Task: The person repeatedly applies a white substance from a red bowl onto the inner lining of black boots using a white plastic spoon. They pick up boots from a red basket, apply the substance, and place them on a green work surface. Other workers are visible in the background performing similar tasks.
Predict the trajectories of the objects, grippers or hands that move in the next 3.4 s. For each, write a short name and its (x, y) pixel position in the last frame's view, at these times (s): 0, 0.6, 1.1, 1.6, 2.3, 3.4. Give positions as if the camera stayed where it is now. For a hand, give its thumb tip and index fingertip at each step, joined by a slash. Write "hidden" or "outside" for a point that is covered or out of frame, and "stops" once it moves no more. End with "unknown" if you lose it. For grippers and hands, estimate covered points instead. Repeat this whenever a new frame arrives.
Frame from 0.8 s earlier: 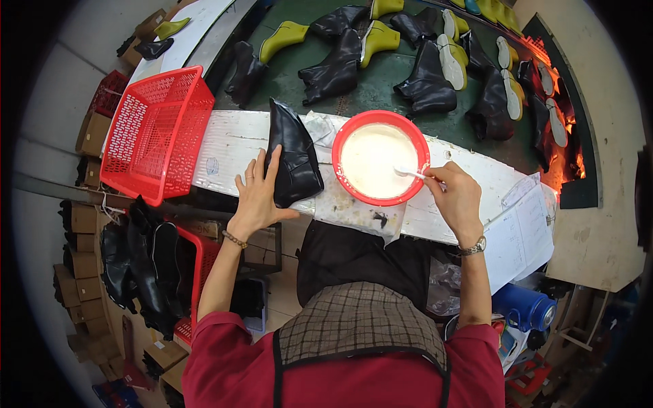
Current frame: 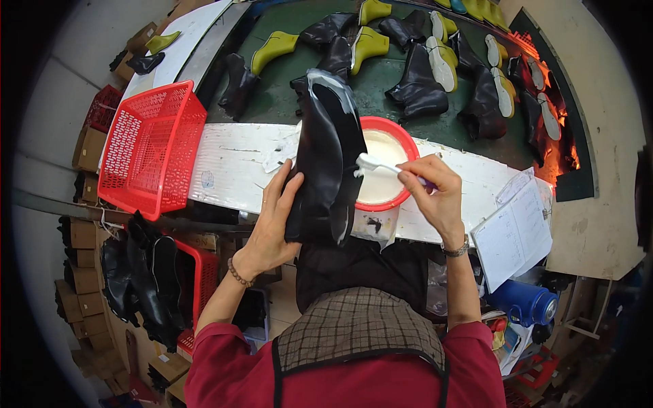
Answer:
black leather boot upper: (326, 158) (332, 151) (326, 126) (297, 132) (305, 191) (262, 97)
white plastic glue brush: (390, 169) (393, 174) (382, 183) (398, 166) (390, 167) (430, 163)
left hand: (301, 233)/(301, 172) (305, 220)/(303, 162) (310, 187)/(294, 132) (274, 182)/(268, 137) (258, 227)/(271, 186) (251, 129)/(265, 125)
right hand: (403, 176)/(403, 166) (403, 180)/(405, 169) (395, 189)/(396, 176) (413, 171)/(415, 167) (402, 170)/(403, 162) (440, 164)/(441, 177)

